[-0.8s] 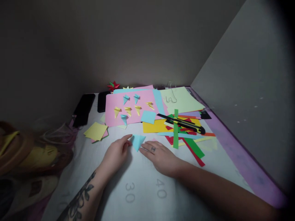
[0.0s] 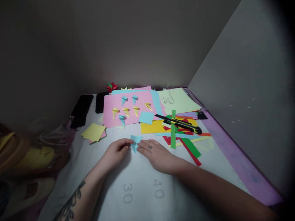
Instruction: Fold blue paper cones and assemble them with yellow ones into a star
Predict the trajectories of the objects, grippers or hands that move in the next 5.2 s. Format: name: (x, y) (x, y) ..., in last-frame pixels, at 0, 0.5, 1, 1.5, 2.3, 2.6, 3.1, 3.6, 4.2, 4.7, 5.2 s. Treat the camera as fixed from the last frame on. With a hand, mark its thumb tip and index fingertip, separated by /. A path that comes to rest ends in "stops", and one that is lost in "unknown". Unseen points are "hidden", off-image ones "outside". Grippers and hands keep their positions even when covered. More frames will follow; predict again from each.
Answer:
light blue folded paper: (136, 142) (133, 145) (135, 147) (135, 146) (134, 146) (133, 146) (132, 146) (131, 144) (132, 145) (138, 149) (136, 148)
left hand: (128, 147)/(133, 143) (130, 149)/(132, 152) (132, 147)/(132, 150) (133, 146)/(132, 150) (132, 147)/(132, 148) (127, 145)/(126, 146) (125, 143)/(125, 146) (133, 147)/(129, 138) (129, 147)/(129, 148) (138, 154)/(134, 144) (140, 153)/(139, 153)
right hand: (148, 154)/(136, 150) (149, 153)/(136, 153) (150, 154)/(138, 157) (152, 154)/(137, 156) (151, 155)/(137, 158) (152, 155)/(137, 158) (151, 160)/(139, 163) (148, 162)/(144, 166) (147, 163)/(141, 164) (148, 152)/(148, 155) (146, 150)/(147, 155)

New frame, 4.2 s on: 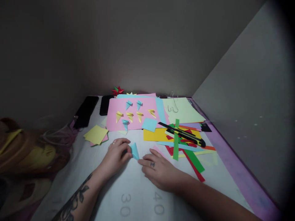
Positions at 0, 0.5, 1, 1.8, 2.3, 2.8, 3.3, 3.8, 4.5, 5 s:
light blue folded paper: (135, 151) (141, 156) (138, 154) (138, 153) (140, 164) (143, 159) (143, 158) (139, 154) (140, 157) (134, 154)
left hand: (131, 152)/(130, 154) (141, 162)/(137, 150) (143, 160)/(141, 160) (142, 157)/(137, 148) (134, 161)/(139, 165) (141, 160)/(140, 161) (139, 158)/(139, 159) (143, 158)/(140, 157) (144, 159)/(143, 157) (138, 152)/(137, 155)
right hand: (148, 172)/(142, 172) (151, 160)/(151, 164) (149, 158)/(149, 163) (148, 159)/(149, 166) (151, 160)/(148, 156) (148, 159)/(145, 159) (148, 161)/(150, 164) (148, 157)/(148, 158) (148, 157)/(149, 154) (152, 152)/(154, 150)

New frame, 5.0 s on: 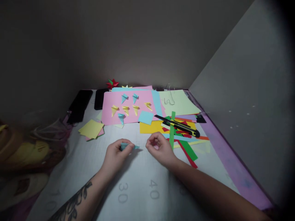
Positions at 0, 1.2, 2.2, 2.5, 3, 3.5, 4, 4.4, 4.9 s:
light blue folded paper: (129, 147) (145, 143) (146, 141) (145, 141) (147, 142) (152, 141) (142, 137) (152, 135) (142, 143)
left hand: (133, 144)/(133, 147) (137, 150)/(139, 151) (138, 148)/(140, 150) (139, 148)/(136, 149) (141, 150)/(135, 148) (143, 151)/(140, 153) (138, 146)/(134, 145) (144, 154)/(143, 152) (139, 147)/(137, 152)
right hand: (147, 144)/(149, 142) (142, 147)/(145, 145) (141, 148)/(144, 145) (141, 148)/(144, 146) (141, 149)/(143, 148) (145, 147)/(147, 145) (150, 141)/(149, 134) (147, 141)/(150, 144) (141, 151)/(145, 154)

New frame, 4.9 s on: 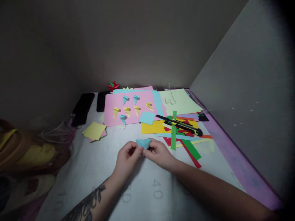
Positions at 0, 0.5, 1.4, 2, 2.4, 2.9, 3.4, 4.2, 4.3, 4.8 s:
light blue folded paper: (143, 143) (139, 143) (139, 143) (139, 149) (135, 145) (139, 140) (133, 140) (135, 145) (135, 145) (138, 148)
left hand: (141, 147)/(139, 152) (143, 148)/(141, 150) (129, 139)/(128, 135) (145, 153)/(139, 159) (140, 148)/(135, 153) (129, 139)/(130, 138) (137, 145)/(135, 149) (139, 147)/(134, 138) (138, 146)/(133, 138) (140, 149)/(136, 142)
right hand: (143, 152)/(147, 155) (143, 152)/(149, 156) (144, 151)/(150, 155) (144, 151)/(147, 152) (145, 146)/(146, 148) (144, 147)/(151, 152) (145, 147)/(147, 150) (144, 151)/(147, 154) (143, 151)/(145, 152) (148, 145)/(145, 146)

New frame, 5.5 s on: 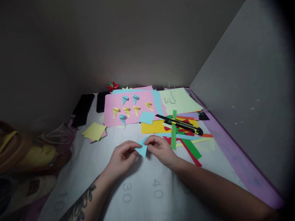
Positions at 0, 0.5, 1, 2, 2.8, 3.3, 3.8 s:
light blue folded paper: (142, 149) (144, 145) (144, 142) (135, 144) (145, 148) (143, 142) (143, 147)
left hand: (137, 153)/(141, 148) (138, 152)/(142, 149) (138, 149)/(133, 152) (134, 143)/(134, 146) (142, 149)/(142, 145) (137, 144)/(137, 149) (141, 148)/(143, 150)
right hand: (147, 146)/(146, 144) (147, 147)/(146, 148) (146, 146)/(149, 145) (145, 146)/(148, 145) (148, 144)/(145, 143) (150, 136)/(146, 141) (147, 142)/(146, 141)

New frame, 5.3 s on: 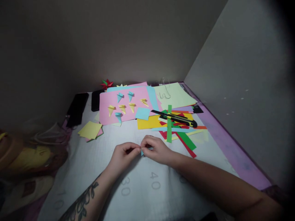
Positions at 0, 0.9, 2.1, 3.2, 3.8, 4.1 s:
light blue folded paper: (142, 153) (141, 151) (137, 145) (135, 147) (139, 151) (139, 147)
left hand: (140, 150)/(140, 151) (138, 147)/(137, 149) (132, 142)/(132, 146) (132, 142)/(132, 147) (135, 144)/(134, 142) (134, 142)/(132, 140)
right hand: (144, 150)/(143, 152) (142, 146)/(142, 149) (144, 140)/(145, 143) (141, 146)/(141, 150) (142, 146)/(142, 150) (143, 143)/(144, 146)

